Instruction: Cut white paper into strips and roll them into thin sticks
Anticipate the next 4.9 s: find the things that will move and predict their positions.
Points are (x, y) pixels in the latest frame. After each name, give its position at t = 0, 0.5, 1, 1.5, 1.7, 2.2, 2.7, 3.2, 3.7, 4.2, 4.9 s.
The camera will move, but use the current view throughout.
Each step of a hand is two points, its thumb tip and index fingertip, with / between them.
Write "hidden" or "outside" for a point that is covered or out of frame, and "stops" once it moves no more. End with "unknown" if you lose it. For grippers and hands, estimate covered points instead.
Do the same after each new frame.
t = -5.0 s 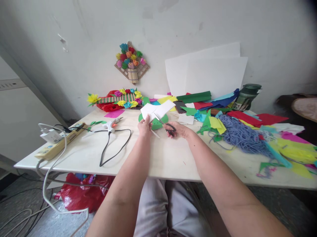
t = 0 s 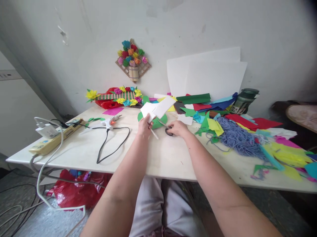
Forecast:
folded white paper rectangle: (164, 107) (174, 112) (173, 111) (171, 116) (174, 110) (173, 110) (184, 108) (201, 116) (178, 110) (158, 126) (165, 118)
irregular white paper piece: (148, 110) (156, 112) (156, 111) (150, 112) (152, 110) (156, 110) (171, 110) (189, 117) (193, 119) stops
thin white stick: (154, 134) (155, 135) (155, 136) (153, 133) (155, 134) (156, 136) (156, 137) (156, 135) (156, 132) (157, 125) (158, 115)
left hand: (150, 113)/(150, 115) (157, 115)/(155, 119) (156, 114)/(156, 118) (150, 114)/(150, 116) (150, 112)/(151, 115) (156, 114)/(156, 118) (162, 117)/(162, 119) (156, 118)/(157, 116) (151, 115)/(152, 113) (149, 113)/(154, 112) (165, 117)/(164, 118)
right hand: (168, 131)/(168, 128) (167, 117)/(168, 121) (167, 117)/(169, 123) (170, 116)/(168, 116) (169, 116)/(169, 120) (168, 116)/(168, 118) (176, 112)/(177, 115) (197, 113)/(193, 113) (176, 114)/(173, 114) (158, 132)/(159, 133) (161, 122)/(165, 126)

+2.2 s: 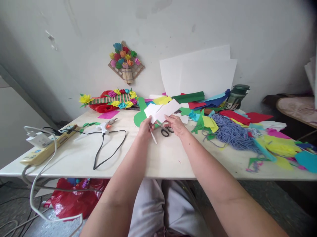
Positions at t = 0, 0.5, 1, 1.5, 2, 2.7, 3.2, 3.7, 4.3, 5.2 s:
folded white paper rectangle: (168, 110) (179, 107) (196, 114) (174, 110) (154, 127) (160, 118) (155, 117) (154, 118) (150, 116) (148, 115)
irregular white paper piece: (151, 111) (166, 110) (185, 116) (189, 118) stops
thin white stick: (153, 137) (153, 138) (153, 136) (153, 133) (153, 127) (153, 116) (166, 117) (172, 118) hidden hidden
left hand: (152, 115)/(152, 119) (158, 117)/(158, 120) (152, 119)/(153, 117) (147, 116)/(148, 115) (145, 115)/(149, 113) (161, 118)/(159, 118) (154, 115)/(155, 118) (153, 117)/(154, 116) (150, 117)/(149, 117) (148, 117)/(146, 116)
right hand: (164, 116)/(163, 118) (171, 112)/(172, 115) (192, 112)/(188, 112) (172, 113)/(169, 114) (155, 133)/(156, 134) (157, 123)/(162, 127) (166, 119)/(168, 117) (176, 121)/(175, 121) (165, 129)/(165, 125) (164, 125)/(165, 124)

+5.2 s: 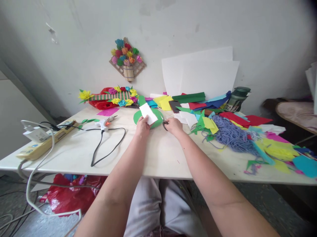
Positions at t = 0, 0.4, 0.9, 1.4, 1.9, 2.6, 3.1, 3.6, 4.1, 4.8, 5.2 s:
right hand: (164, 124)/(164, 124) (158, 120)/(162, 121) (157, 124)/(161, 124) (157, 128)/(160, 126) (156, 128)/(160, 127) (155, 128)/(160, 128) (156, 128)/(159, 127) (155, 128)/(158, 127) (154, 127)/(158, 127) (155, 124)/(159, 126) (157, 127)/(161, 126)

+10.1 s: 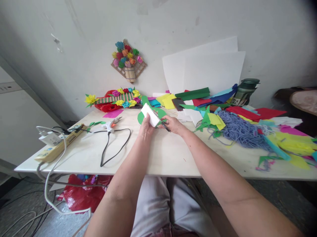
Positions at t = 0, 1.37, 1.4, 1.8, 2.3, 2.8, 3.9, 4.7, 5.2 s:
folded white paper rectangle: (151, 115) (153, 116) (153, 116) (153, 120) (154, 120) stops
right hand: (159, 126)/(160, 122) (158, 125)/(159, 117) (158, 125)/(159, 117) (159, 127)/(161, 115) (160, 127)/(162, 114) (159, 126)/(159, 116) (163, 128)/(161, 122) (162, 127)/(160, 117) (164, 128)/(163, 114)

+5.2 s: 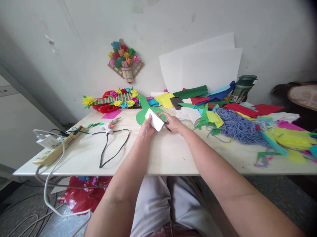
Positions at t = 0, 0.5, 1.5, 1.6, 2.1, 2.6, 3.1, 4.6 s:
folded white paper rectangle: (155, 120) (154, 120) (153, 121) (153, 121) (155, 121) (156, 120) (157, 120) (162, 114)
left hand: (151, 114)/(153, 111) (151, 114)/(153, 111) (150, 113)/(152, 111) (151, 114)/(153, 111) (151, 113)/(153, 111) (151, 113)/(153, 112) (153, 114)/(154, 113) (161, 118)/(160, 113)

